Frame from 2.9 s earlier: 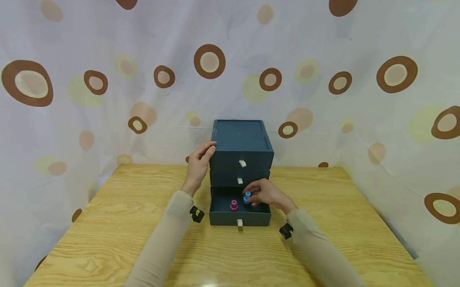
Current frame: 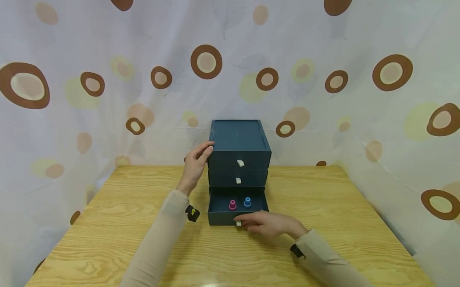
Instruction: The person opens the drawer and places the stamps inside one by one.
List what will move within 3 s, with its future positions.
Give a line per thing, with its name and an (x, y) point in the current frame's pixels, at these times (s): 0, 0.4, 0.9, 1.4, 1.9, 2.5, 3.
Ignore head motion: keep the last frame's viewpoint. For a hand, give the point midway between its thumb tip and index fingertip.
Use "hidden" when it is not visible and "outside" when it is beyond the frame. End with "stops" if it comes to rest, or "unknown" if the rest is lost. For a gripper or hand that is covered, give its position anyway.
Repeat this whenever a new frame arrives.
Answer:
dark teal drawer with white pull tab: (238, 213) (238, 211) (238, 208) (238, 204) (237, 200) (237, 197) (237, 194)
right hand: (245, 221) (244, 218) (241, 214) (241, 210) (241, 204) (240, 199) (240, 195)

